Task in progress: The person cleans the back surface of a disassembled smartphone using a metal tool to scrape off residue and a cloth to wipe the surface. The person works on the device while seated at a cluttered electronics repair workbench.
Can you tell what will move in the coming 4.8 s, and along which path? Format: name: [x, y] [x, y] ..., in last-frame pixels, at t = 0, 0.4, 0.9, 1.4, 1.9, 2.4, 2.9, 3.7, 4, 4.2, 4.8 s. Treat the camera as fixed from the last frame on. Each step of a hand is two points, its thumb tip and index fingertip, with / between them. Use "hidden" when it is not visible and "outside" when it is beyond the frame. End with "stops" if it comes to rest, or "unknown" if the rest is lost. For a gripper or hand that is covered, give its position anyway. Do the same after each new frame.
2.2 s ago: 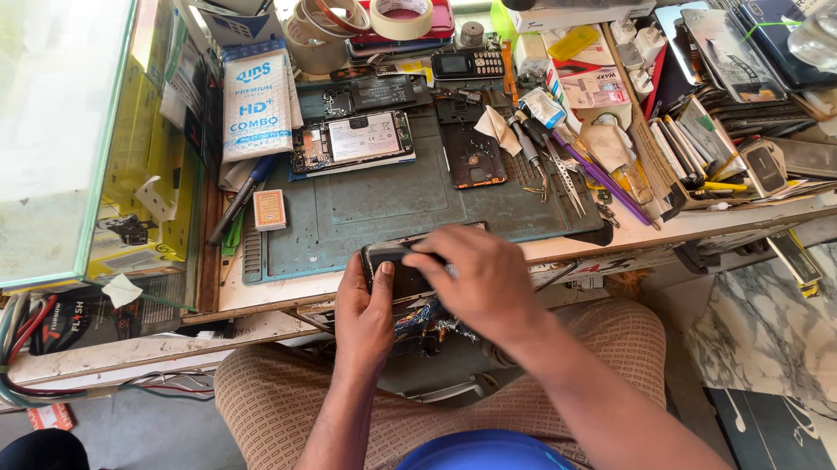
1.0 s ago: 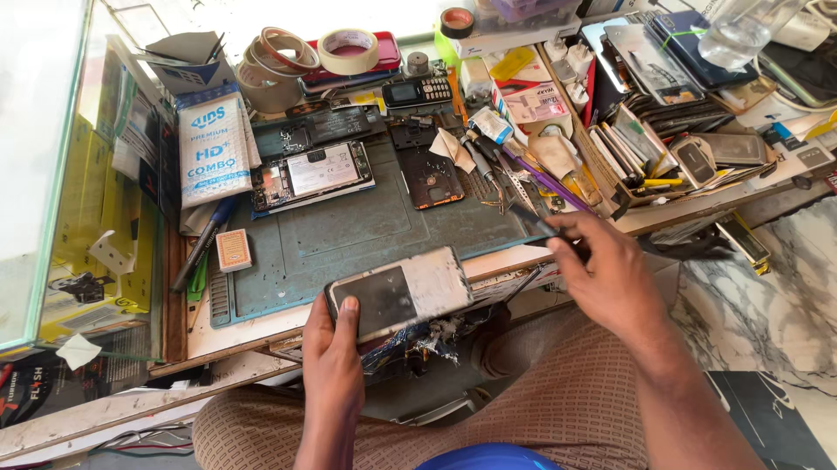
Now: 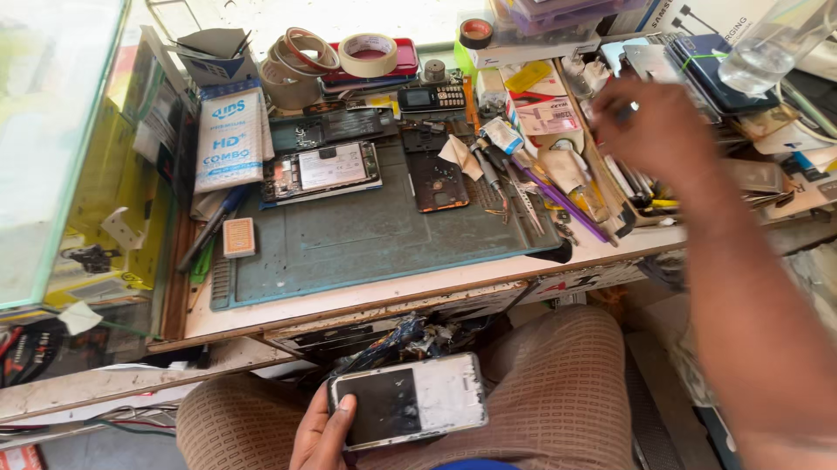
black and silver smartphone frame: [408, 401] [416, 410] [431, 422] [432, 461] outside outside outside outside outside outside outside
black cleaning brush: [623, 112] [512, 154] stops
slim metal scraping tool: [527, 205] [527, 205] hidden hidden hidden hidden hidden hidden hidden [501, 189] [533, 143]
left hand: [348, 397]/[354, 370] [360, 409]/[365, 384] [372, 420]/[381, 393] [368, 444]/[391, 424] [384, 464]/[404, 445] outside/[364, 469] outside/[374, 468] outside/[371, 448] outside/[386, 451] outside/[390, 447] [367, 469]/[386, 444]
right hand: [596, 121]/[594, 102] [511, 169]/[510, 160] [520, 199]/[531, 190] [554, 201]/[557, 193] [534, 201]/[541, 197] [514, 190]/[512, 179] [509, 184]/[514, 178] [514, 173]/[518, 168] [506, 183]/[501, 180] [509, 177]/[502, 171] [538, 127]/[540, 126]

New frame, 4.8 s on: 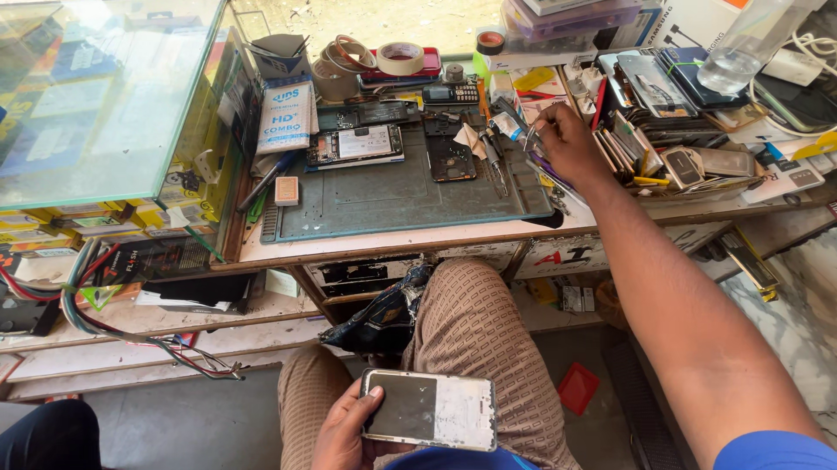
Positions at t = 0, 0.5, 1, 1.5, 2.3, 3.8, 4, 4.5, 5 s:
black and silver smartphone frame: [428, 410] [424, 401] [443, 384] [464, 340] [463, 319] [462, 362] stops
slim metal scraping tool: [532, 137] [558, 191] [486, 313] [493, 309] [489, 308] [449, 323] stops
left hand: [378, 387]/[395, 375] [372, 383]/[393, 373] [404, 372]/[415, 361] [433, 333]/[435, 317] [435, 314]/[445, 284] [412, 315]/[456, 315] stops
right hand: [536, 124]/[539, 124] [561, 165]/[561, 167] [469, 315]/[462, 299] [473, 312]/[475, 299] [467, 307]/[465, 300] [437, 325]/[436, 314] stops

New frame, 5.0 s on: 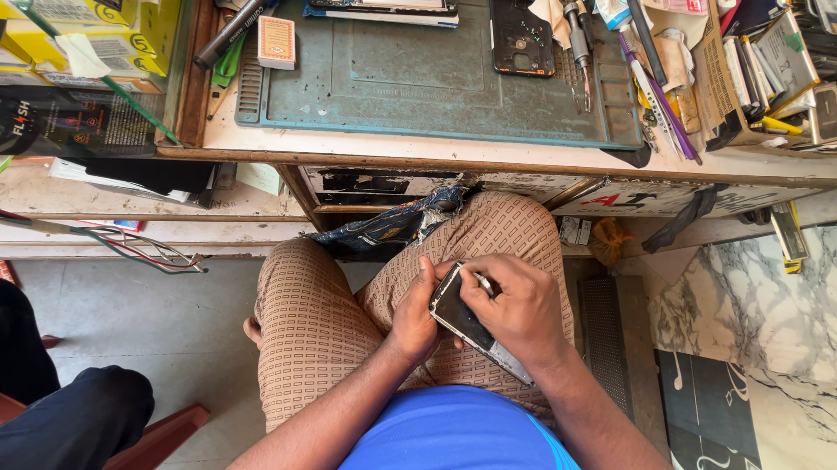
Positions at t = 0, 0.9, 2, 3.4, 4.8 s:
black and silver smartphone frame: [483, 325] [484, 325] [466, 329] [466, 329] [473, 319]
slim metal scraping tool: [481, 281] [487, 282] [456, 311] [447, 306] [442, 322]
left hand: [420, 259]/[472, 266] [420, 261]/[474, 265] [392, 258]/[469, 274] [418, 260]/[470, 270] [415, 255]/[468, 273]
right hand: [463, 275]/[469, 264] [469, 275]/[474, 269] [436, 311]/[437, 301] [431, 308]/[432, 291] [425, 319]/[428, 310]

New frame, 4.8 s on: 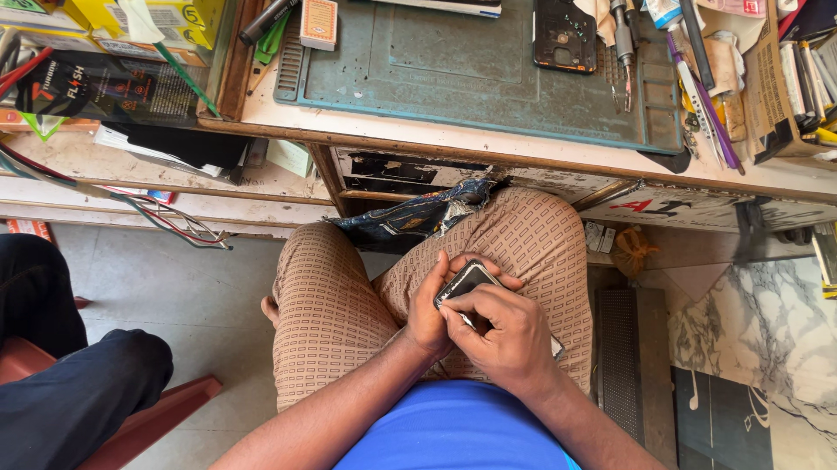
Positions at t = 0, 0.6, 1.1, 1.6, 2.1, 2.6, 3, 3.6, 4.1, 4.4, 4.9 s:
black and silver smartphone frame: [494, 317] [495, 316] [484, 318] [481, 320] [488, 325] [491, 318] [503, 312] [477, 333] stops
slim metal scraping tool: [464, 317] [476, 302] [460, 312] [459, 299] [473, 317] [479, 318] [518, 291] [510, 287] [493, 274] [490, 275] [485, 307]
left hand: [440, 248]/[493, 271] [438, 248]/[494, 269] [433, 245]/[491, 268] [431, 245]/[489, 262] [424, 243]/[489, 268] [396, 254]/[507, 248] [459, 290]/[494, 232] [433, 253]/[508, 252] [437, 257]/[487, 284] [437, 257]/[487, 281] [432, 250]/[514, 254]
right hand: [448, 313]/[451, 304] [456, 300]/[461, 288] [455, 308]/[452, 294] [451, 296]/[449, 286] [479, 321]/[463, 309] [461, 317]/[467, 305] [493, 289]/[492, 279] [490, 280]/[489, 263] [472, 271]/[474, 256] [470, 275]/[473, 263] [468, 308]/[470, 294]

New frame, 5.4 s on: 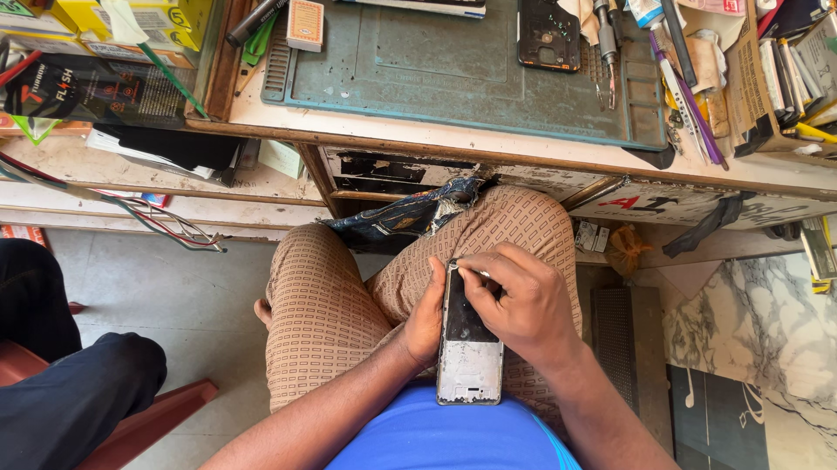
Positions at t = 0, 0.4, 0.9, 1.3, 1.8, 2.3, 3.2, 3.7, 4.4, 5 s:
slim metal scraping tool: [483, 278] [480, 283] [496, 272] [482, 307] [492, 314] [491, 309] [481, 327] [487, 362] [479, 309] [489, 323]
left hand: [428, 262]/[487, 278] [430, 257]/[484, 280] [427, 260]/[486, 278] [425, 262]/[499, 263] [424, 255]/[505, 255] stops
right hand: [466, 275]/[465, 262] [463, 282]/[463, 271] [481, 270]/[478, 249] [469, 295]/[452, 275] [466, 307]/[449, 290] [467, 300]/[455, 274] [461, 317]/[445, 297] [460, 369]/[444, 362] [463, 308]/[454, 276] [464, 325]/[445, 303]

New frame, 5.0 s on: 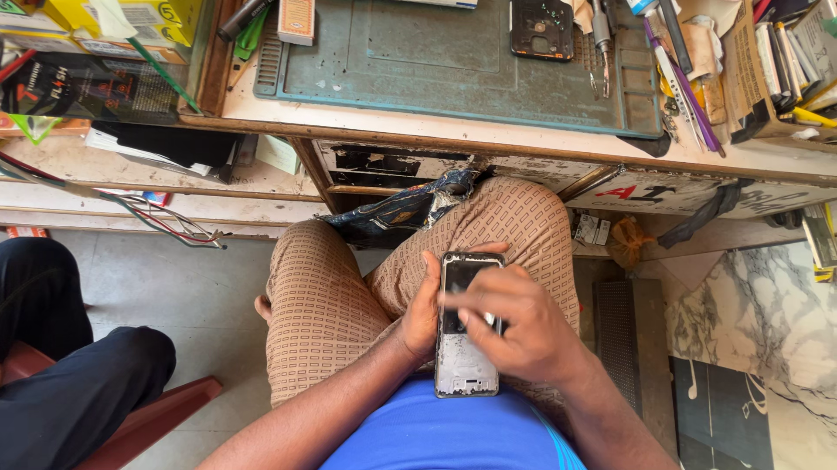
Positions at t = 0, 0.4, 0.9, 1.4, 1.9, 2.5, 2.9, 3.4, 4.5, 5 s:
black and silver smartphone frame: [468, 325] [470, 327] [468, 328] [467, 327] [466, 324] [466, 336] [461, 334] [460, 345] [475, 375] [480, 344]
slim metal scraping tool: [489, 317] [495, 314] [483, 319] [486, 375] [492, 371] [494, 391] [490, 404] [485, 429] [519, 446] [474, 396]
left hand: [420, 249]/[502, 249] [420, 249]/[502, 249] [420, 252]/[501, 253] [417, 247]/[499, 248] [416, 250]/[498, 250] [416, 259]/[501, 259] [415, 257]/[497, 258] [412, 264]/[493, 263] [445, 283]/[527, 302] [466, 269]/[531, 297]
right hand: [464, 319]/[445, 298] [466, 309]/[446, 293] [460, 314]/[446, 286] [463, 372]/[440, 357] [462, 369]/[441, 349] [464, 392]/[443, 375] [455, 409]/[434, 398] [456, 436]/[433, 427] [496, 449]/[475, 422] [456, 409]/[453, 396]

